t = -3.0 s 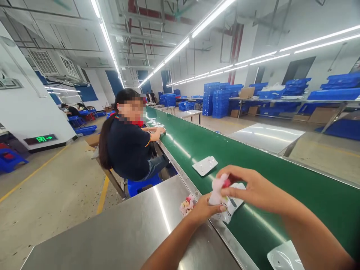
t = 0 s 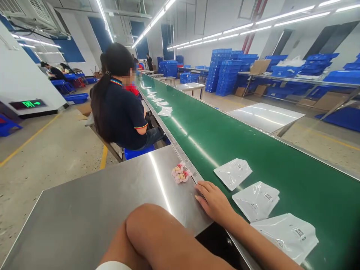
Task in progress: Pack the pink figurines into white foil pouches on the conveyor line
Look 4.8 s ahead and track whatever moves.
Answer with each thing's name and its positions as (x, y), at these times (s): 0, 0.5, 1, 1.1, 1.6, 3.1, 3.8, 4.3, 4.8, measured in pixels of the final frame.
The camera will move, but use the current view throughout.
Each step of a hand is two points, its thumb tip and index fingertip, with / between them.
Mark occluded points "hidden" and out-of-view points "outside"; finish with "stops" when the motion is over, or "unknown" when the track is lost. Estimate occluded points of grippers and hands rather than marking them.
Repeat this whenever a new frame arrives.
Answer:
white foil pouch: hidden hidden hidden hidden hidden (174, 120) (180, 136) (195, 158) (168, 180)
right hand: (199, 195)/(195, 186) (210, 189)/(211, 180) (212, 189)/(213, 182) (212, 189)/(212, 183) (211, 188)/(213, 182) (173, 128)/(175, 128) (192, 137)/(186, 144) (197, 145)/(195, 147) (185, 178)/(190, 174)

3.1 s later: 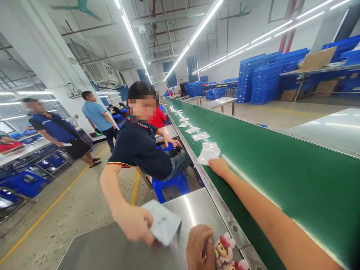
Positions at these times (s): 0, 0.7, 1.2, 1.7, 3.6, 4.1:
pink figurine: (237, 266) (237, 266) outside outside hidden hidden
white foil pouch: (207, 157) outside hidden hidden hidden hidden
left hand: (209, 239)/(215, 235) (248, 239)/(237, 205) outside outside (293, 262)/(290, 264) outside
right hand: (207, 164)/(209, 164) (261, 233)/(243, 235) outside outside outside outside

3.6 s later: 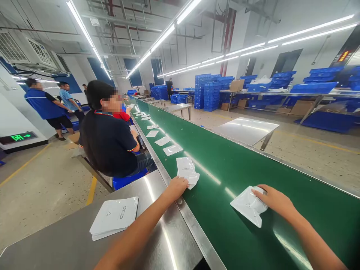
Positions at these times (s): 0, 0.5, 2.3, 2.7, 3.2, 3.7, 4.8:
white foil pouch: (249, 205) outside outside outside outside hidden hidden
white foil pouch: (189, 178) (176, 219) hidden (336, 248) (336, 248) hidden hidden
bunch of white foil pouches: (185, 164) (185, 164) (214, 203) (222, 220) (232, 222) (207, 211) (188, 216)
white foil pouch: (172, 150) (172, 150) (172, 150) (172, 150) (172, 150) (172, 150) (216, 201)
left hand: (189, 185)/(189, 188) (162, 212)/(176, 206) (218, 235)/(220, 207) (217, 244)/(231, 238) (221, 231)/(231, 230) (195, 209)/(199, 190) (176, 208)/(179, 204)
right hand: (253, 187)/(257, 186) (185, 203)/(183, 209) unknown

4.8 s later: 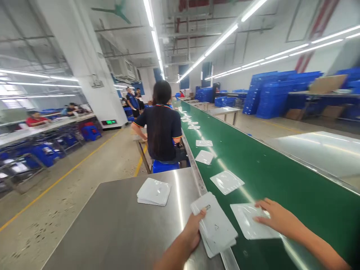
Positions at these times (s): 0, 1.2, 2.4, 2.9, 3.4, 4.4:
bunch of white foil pouches: (214, 223) (223, 229) (202, 208) (190, 198) (203, 202) (192, 195)
white foil pouch: (254, 221) (222, 230) hidden hidden hidden hidden
white foil pouch: (227, 181) (227, 181) (203, 213) (190, 205) hidden hidden
white foil pouch: (204, 157) (204, 157) (204, 157) (220, 179) (206, 186) (191, 186)
white foil pouch: (204, 143) (204, 143) (204, 143) (204, 143) (204, 143) (214, 176)
left hand: (204, 207)/(206, 205) (210, 212)/(211, 209) (195, 200)/(199, 196) (183, 196)/(183, 194) (197, 191)/(203, 190) (186, 192)/(187, 191)
right hand: (254, 213)/(254, 207) (226, 211)/(221, 207) (199, 200)/(202, 199) (219, 198)/(216, 192) (210, 184)/(220, 196) (219, 179)/(218, 183)

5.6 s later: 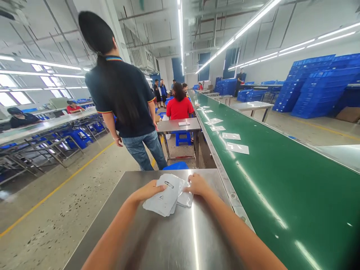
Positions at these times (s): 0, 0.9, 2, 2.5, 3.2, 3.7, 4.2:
bunch of white foil pouches: (165, 195) (182, 213) (205, 212) stops
stack of white foil pouches: (184, 197) (205, 217) hidden hidden hidden hidden hidden
white foil pouch: (237, 149) (237, 149) (265, 163) (257, 167) (218, 214) (214, 208) (214, 208)
white foil pouch: (231, 136) (231, 136) (231, 136) (231, 136) (231, 136) (257, 157) (263, 163)
left hand: (167, 186)/(170, 188) (182, 198)/(184, 195) (222, 200)/(225, 183) (236, 184)/(231, 169) (203, 182)/(204, 179) (191, 169)/(192, 165) (191, 169)/(192, 166)
right hand: (183, 190)/(188, 182) (202, 206)/(199, 198) (247, 170)/(252, 162) (255, 171)/(248, 170) (229, 193)/(228, 194) (239, 160)/(245, 161) (241, 163)/(244, 161)

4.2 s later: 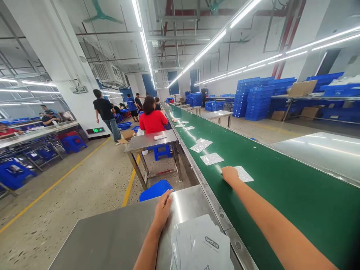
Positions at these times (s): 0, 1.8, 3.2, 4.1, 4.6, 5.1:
white foil pouch: (241, 174) outside hidden hidden hidden hidden
white foil pouch: (211, 158) hidden (211, 253) (206, 243) stops
white foil pouch: (199, 147) (199, 147) (199, 147) (227, 178) (222, 195) (218, 192)
white foil pouch: (204, 143) (204, 143) (204, 143) (204, 143) (204, 143) (241, 181)
left hand: (171, 197)/(172, 191) (171, 198)/(173, 193) outside (202, 235)/(206, 217) (230, 204)/(223, 184) unknown

